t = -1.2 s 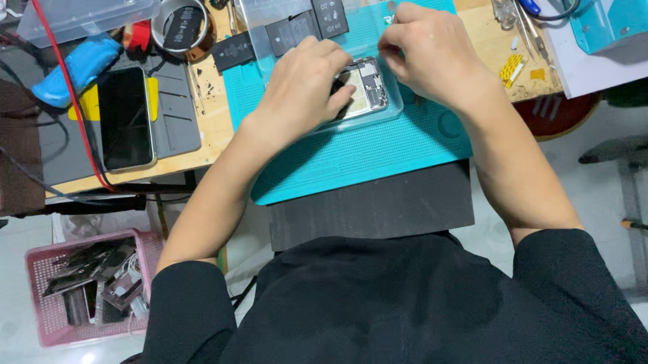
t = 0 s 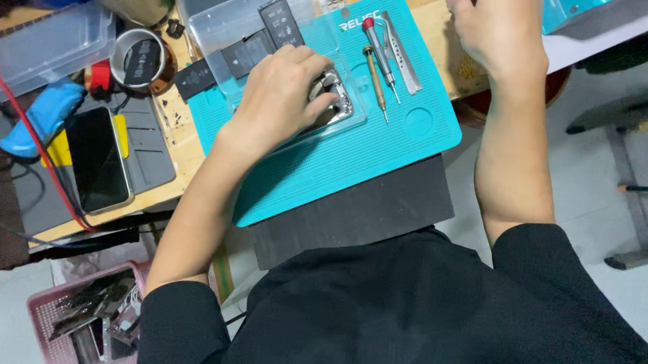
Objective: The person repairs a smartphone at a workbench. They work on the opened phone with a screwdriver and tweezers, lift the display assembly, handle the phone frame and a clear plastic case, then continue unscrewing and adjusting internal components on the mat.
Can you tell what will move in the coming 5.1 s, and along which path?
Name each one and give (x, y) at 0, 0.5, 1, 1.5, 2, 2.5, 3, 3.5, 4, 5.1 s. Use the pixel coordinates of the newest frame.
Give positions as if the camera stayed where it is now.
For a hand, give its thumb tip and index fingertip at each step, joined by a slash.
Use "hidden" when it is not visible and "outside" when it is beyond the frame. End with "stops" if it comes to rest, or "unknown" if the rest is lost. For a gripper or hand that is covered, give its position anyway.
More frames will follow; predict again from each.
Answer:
dark olive-handled precision screwdriver: hidden hidden outside (343, 32) (369, 16) (393, 2) (343, 52) (339, 55) (330, 64) (329, 57)
left hand: (334, 99)/(327, 69) (341, 82)/(332, 58) (320, 31)/(300, 5) (301, 33)/(303, 24) (326, 32)/(319, 28) unknown

